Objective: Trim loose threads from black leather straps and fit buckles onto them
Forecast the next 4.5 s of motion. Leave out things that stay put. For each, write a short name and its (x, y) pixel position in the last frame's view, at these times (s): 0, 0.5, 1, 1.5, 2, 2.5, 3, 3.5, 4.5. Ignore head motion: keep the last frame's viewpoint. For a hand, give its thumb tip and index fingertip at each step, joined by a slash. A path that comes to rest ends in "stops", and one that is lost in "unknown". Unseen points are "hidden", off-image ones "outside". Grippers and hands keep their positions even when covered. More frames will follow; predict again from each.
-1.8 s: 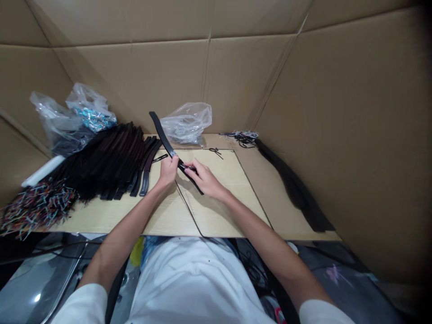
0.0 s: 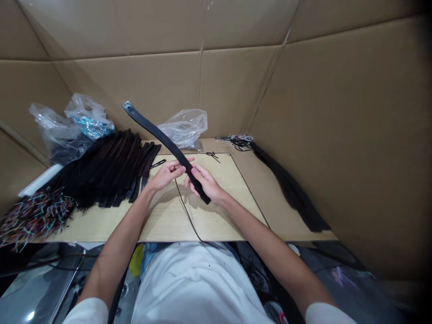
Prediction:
black leather strap: (173, 149) (178, 151) (175, 149) (181, 153) (175, 151) (169, 149) (176, 153) (171, 151) (167, 154)
left hand: (188, 169)/(193, 165) (187, 166)/(183, 170) (188, 166)/(179, 168) (190, 170)/(190, 168) (190, 168)/(180, 173) (191, 169)/(178, 173) (190, 171)/(182, 173) (190, 170)/(189, 169) (189, 165)/(177, 173)
right hand: (191, 168)/(187, 171) (190, 168)/(191, 163) (190, 167)/(190, 174) (192, 165)/(191, 179) (192, 166)/(188, 178) (189, 167)/(188, 178) (192, 165)/(188, 182) (192, 165)/(190, 179) (190, 166)/(188, 177)

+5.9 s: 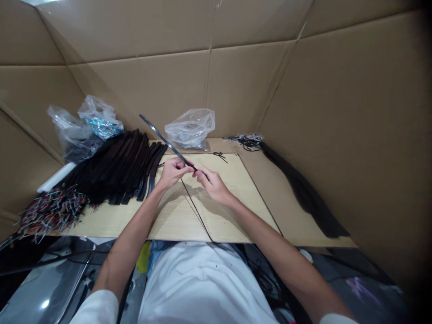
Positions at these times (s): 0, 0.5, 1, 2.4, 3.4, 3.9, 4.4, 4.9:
black leather strap: (174, 150) (175, 151) (179, 151) (191, 157) (172, 156) (182, 154) (182, 155) (179, 154)
left hand: (197, 167)/(190, 168) (197, 166)/(181, 174) (196, 166)/(182, 173) (196, 167)/(198, 166) (197, 168)/(186, 173) (194, 166)/(194, 163) (193, 163)/(191, 164) (196, 167)/(191, 167)

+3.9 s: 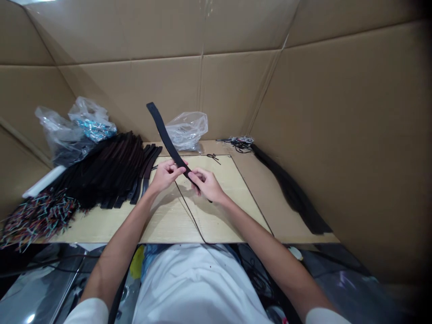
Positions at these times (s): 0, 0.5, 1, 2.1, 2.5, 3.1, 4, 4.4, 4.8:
left hand: (187, 168)/(187, 165) (186, 165)/(184, 166) (189, 169)/(184, 169) (188, 167)/(183, 170) (186, 166)/(188, 166) (184, 167)/(184, 166) (187, 166)/(183, 172) (185, 163)/(174, 171) (184, 164)/(181, 166)
right hand: (188, 174)/(188, 179) (189, 173)/(183, 183) (190, 171)/(188, 183) (189, 172)/(191, 177) (190, 172)/(194, 172) (189, 171)/(187, 175) (190, 169)/(189, 177) (186, 172)/(186, 175) (184, 170)/(189, 173)

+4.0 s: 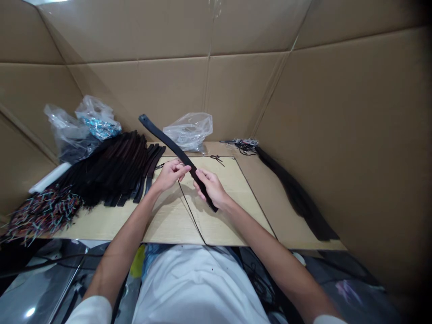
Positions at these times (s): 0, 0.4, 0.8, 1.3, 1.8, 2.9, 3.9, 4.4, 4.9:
black leather strap: (182, 157) (173, 155) (179, 158) (182, 157) (186, 161) (190, 156) (186, 157) (184, 158) (186, 155)
left hand: (192, 167)/(187, 172) (190, 164)/(178, 171) (188, 164)/(185, 166) (190, 164)/(192, 163) (188, 164)/(188, 168) (190, 163)/(186, 165) (192, 169)/(195, 166) (192, 170)/(193, 168) (195, 169)/(190, 176)
right hand: (195, 170)/(193, 178) (190, 173)/(190, 176) (189, 171)/(193, 174) (193, 167)/(188, 173) (195, 167)/(192, 177) (194, 166)/(193, 159) (197, 165)/(195, 168) (195, 166)/(190, 173) (199, 165)/(196, 181)

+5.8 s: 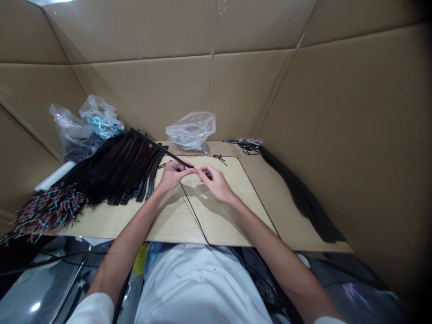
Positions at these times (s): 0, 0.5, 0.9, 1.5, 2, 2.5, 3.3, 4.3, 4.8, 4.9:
black leather strap: (172, 156) (189, 159) (184, 160) (181, 160) (189, 164) (186, 161) (190, 162) (185, 161) stops
left hand: (198, 168)/(185, 174) (197, 168)/(198, 168) (195, 165)/(188, 168) (197, 169)/(189, 171) (193, 169)/(195, 166) (194, 166)/(192, 167) (194, 167)/(194, 166) stops

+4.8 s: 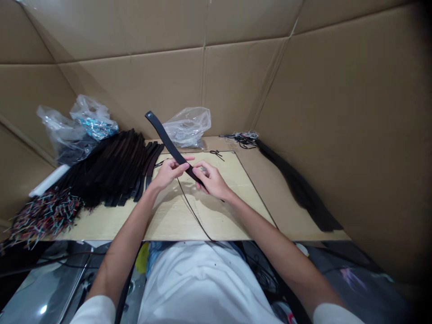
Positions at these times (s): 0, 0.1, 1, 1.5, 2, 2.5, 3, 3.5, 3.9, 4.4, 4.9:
left hand: (189, 164)/(192, 161) (189, 166)/(193, 162) (190, 162)/(178, 172) (190, 165)/(189, 166) (191, 167)/(191, 164) (188, 164)/(191, 163) (189, 163)/(190, 162) (189, 161)/(189, 160) (185, 159)/(184, 166) stops
right hand: (192, 168)/(192, 173) (192, 170)/(193, 172) (191, 170)/(190, 166) (191, 172)/(193, 169) (194, 167)/(195, 172) (192, 173)/(192, 172) (196, 165)/(196, 170) (191, 172)/(195, 172) (197, 164)/(190, 175) (228, 144)/(199, 160) (226, 146)/(193, 151)

